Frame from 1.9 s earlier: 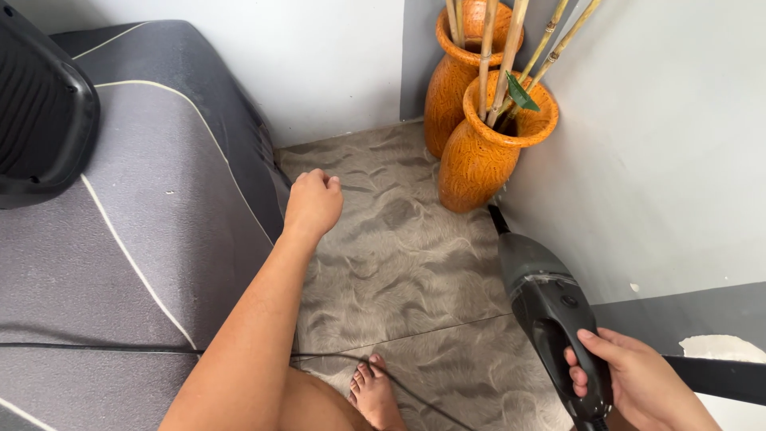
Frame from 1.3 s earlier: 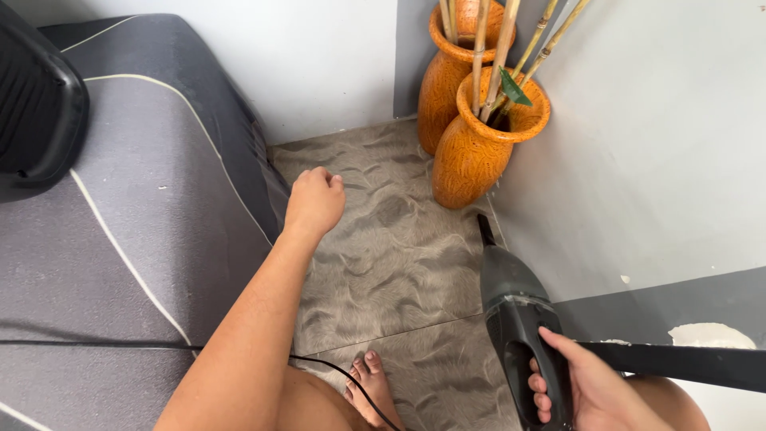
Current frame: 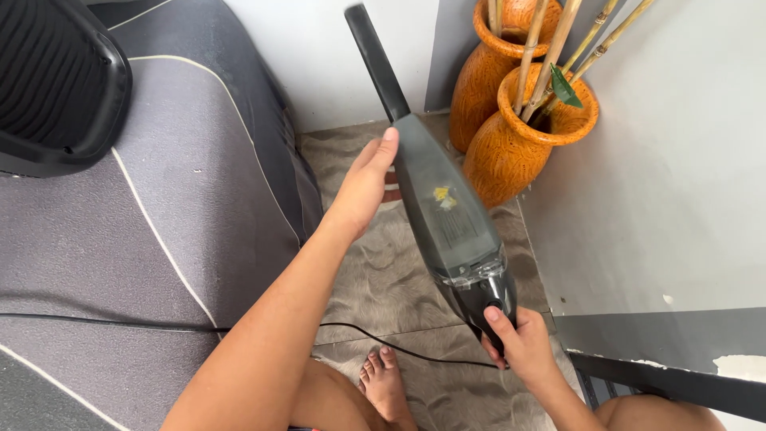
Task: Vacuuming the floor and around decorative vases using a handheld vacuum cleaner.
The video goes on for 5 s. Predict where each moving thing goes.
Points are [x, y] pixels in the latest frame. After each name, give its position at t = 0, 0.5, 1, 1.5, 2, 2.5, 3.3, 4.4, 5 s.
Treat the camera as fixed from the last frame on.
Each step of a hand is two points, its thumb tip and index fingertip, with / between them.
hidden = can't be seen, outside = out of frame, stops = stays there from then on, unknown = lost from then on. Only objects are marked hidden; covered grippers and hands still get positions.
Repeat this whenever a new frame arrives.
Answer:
black and gray corded handheld vacuum cleaner: [457, 239] [459, 240] [461, 240] [458, 239] [443, 238] [446, 238] [470, 228] [486, 230] [439, 240]
left hand: [385, 131]/[408, 146] [396, 130]/[409, 138] [400, 129]/[416, 139] [420, 137]/[399, 138] [386, 125]/[402, 139] [385, 126]/[404, 138] [443, 189]/[417, 205] [359, 152]/[405, 173] [345, 167]/[402, 168]
right hand: [491, 309]/[491, 337] [491, 316]/[490, 338] [536, 303]/[507, 345] [546, 290]/[521, 346] [509, 313]/[492, 346] [506, 313]/[494, 349] [502, 300]/[498, 334] [494, 315]/[510, 327] [471, 322]/[482, 334]

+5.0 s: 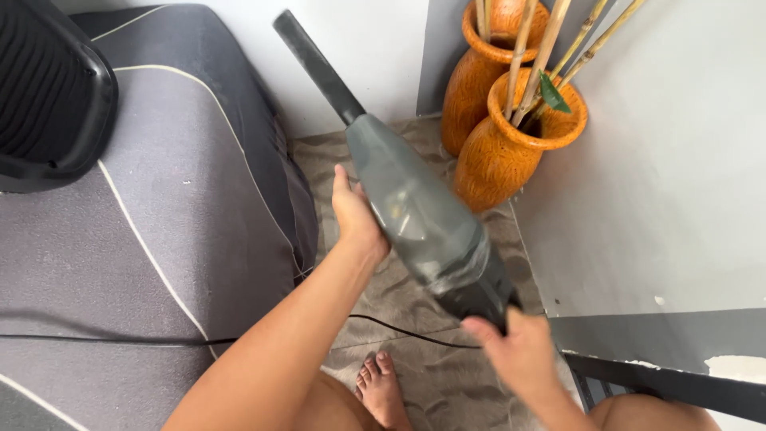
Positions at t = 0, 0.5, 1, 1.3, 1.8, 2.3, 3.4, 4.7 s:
black and gray corded handheld vacuum cleaner: [433, 237] [458, 226] [442, 235] [435, 231] [441, 262] [446, 275] [429, 234] [423, 177]
left hand: [335, 168]/[392, 166] [331, 162]/[373, 168] [334, 156]/[375, 162] [352, 150]/[406, 154] [436, 215]/[418, 236] [419, 250]/[400, 257] [438, 244]/[417, 223] [408, 172]/[398, 165]
right hand: [470, 317]/[481, 328] [498, 297]/[487, 335] [482, 310]/[479, 345] [477, 308]/[478, 338] [485, 291]/[477, 337] [476, 299]/[475, 339] [437, 244]/[450, 288] [430, 179]/[415, 196]

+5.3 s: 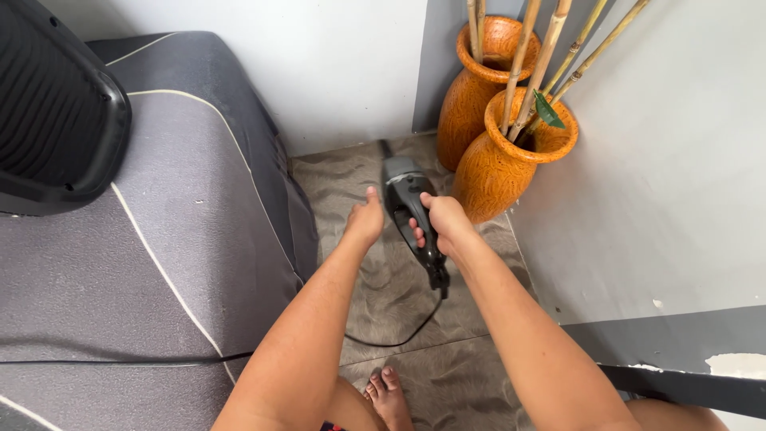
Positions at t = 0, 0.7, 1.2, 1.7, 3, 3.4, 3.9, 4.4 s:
black and gray corded handheld vacuum cleaner: [406, 189] [388, 192] [394, 183] [389, 189] [423, 253] [423, 271] outside hidden
left hand: [372, 186]/[359, 204] [361, 182]/[357, 203] [357, 170]/[372, 178] [359, 178]/[376, 190] [338, 174]/[363, 189] [317, 186]/[335, 197] outside unknown
right hand: [425, 193]/[414, 211] [406, 197]/[398, 218] [414, 193]/[404, 214] [408, 198]/[401, 220] [489, 281]/[484, 314] [508, 305]/[527, 340] [736, 424]/outside unknown

